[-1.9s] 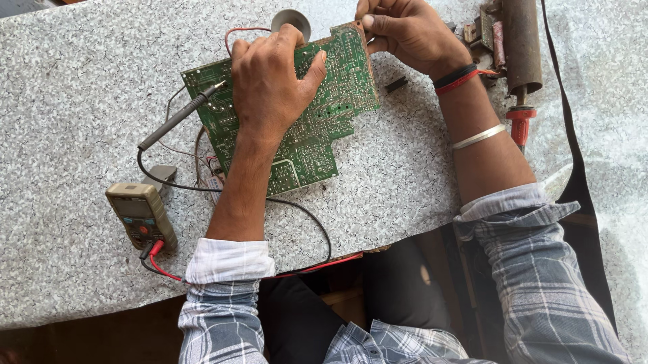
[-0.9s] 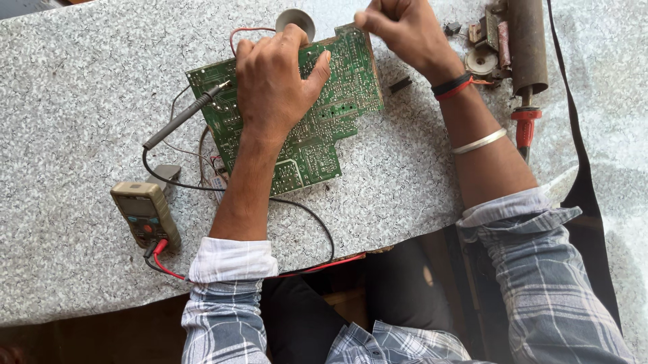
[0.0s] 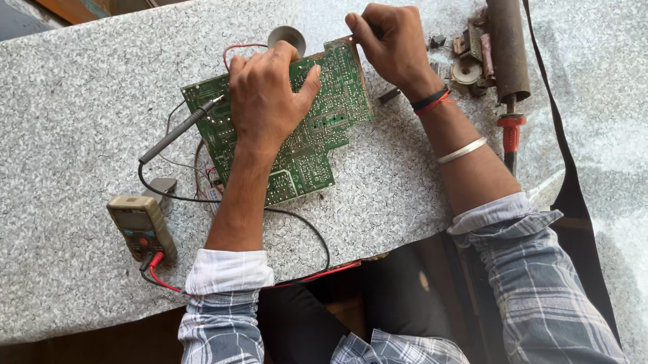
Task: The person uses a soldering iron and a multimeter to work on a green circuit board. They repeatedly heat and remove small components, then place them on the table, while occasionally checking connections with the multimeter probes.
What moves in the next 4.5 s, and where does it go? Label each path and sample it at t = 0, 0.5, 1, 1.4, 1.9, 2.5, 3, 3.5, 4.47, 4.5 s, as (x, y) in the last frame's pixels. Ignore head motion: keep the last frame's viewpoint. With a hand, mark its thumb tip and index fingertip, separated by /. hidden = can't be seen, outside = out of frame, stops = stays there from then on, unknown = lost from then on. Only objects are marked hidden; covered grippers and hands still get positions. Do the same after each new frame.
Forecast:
left hand: (317, 67)/(295, 60) (316, 66)/(294, 60) (317, 66)/(295, 61) (316, 67)/(294, 61) (314, 67)/(293, 61) (314, 67)/(292, 61) (314, 68)/(293, 62) (313, 69)/(291, 65) (305, 69)/(285, 61) (304, 69)/(283, 61)

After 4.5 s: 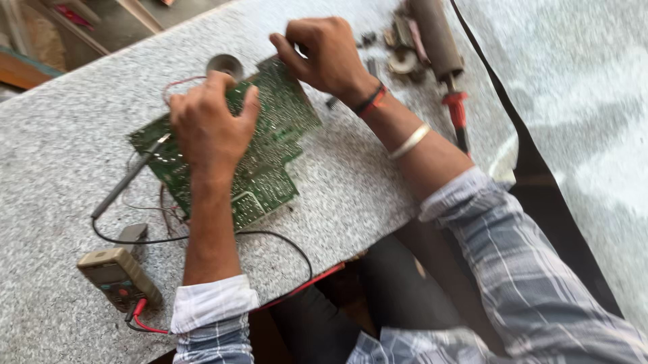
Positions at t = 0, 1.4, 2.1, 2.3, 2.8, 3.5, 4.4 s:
green circuit board: (233, 143) (245, 140) (249, 135) (244, 132) (254, 140) (246, 144) (244, 144)
left hand: (253, 89)/(231, 86) (265, 83)/(243, 81) (265, 81)/(243, 80) (264, 74)/(242, 74) (286, 74)/(261, 73) (273, 64)/(248, 68) (265, 63)/(245, 71)
right hand: (273, 38)/(303, 53) (290, 34)/(316, 44) (287, 27)/(290, 45) (277, 55)/(296, 59) (308, 83)/(320, 92) (308, 108)/(315, 108) (304, 104)/(312, 112)

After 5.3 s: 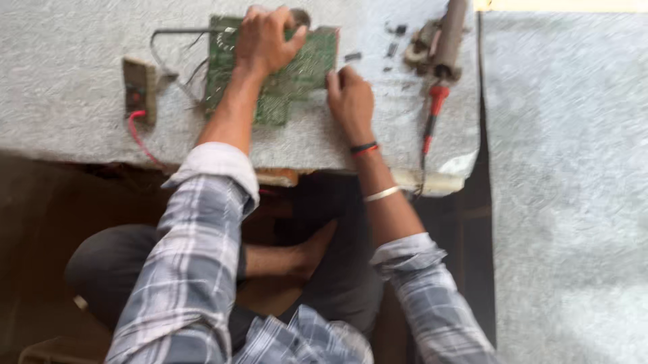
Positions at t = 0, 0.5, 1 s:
green circuit board: (268, 71) (268, 73) (287, 97)
left hand: (309, 27)/(291, 24) (308, 31)/(292, 28) (327, 54)/(309, 58)
right hand: (327, 63)/(336, 80) (326, 67)/(334, 83) (355, 98)/(360, 112)

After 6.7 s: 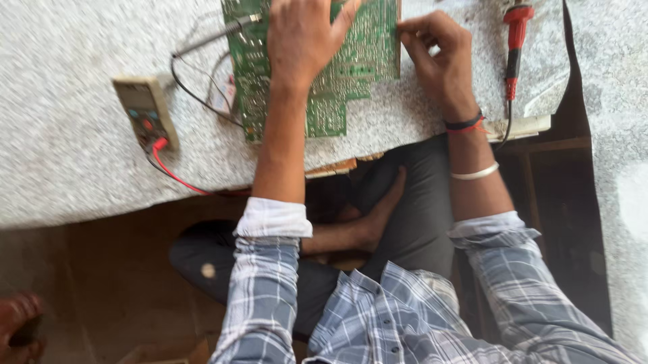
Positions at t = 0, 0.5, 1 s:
small black IC chip: hidden (418, 27) (406, 33)
right hand: (405, 37)/(403, 30) (417, 28)/(417, 18) (401, 39)/(404, 26)

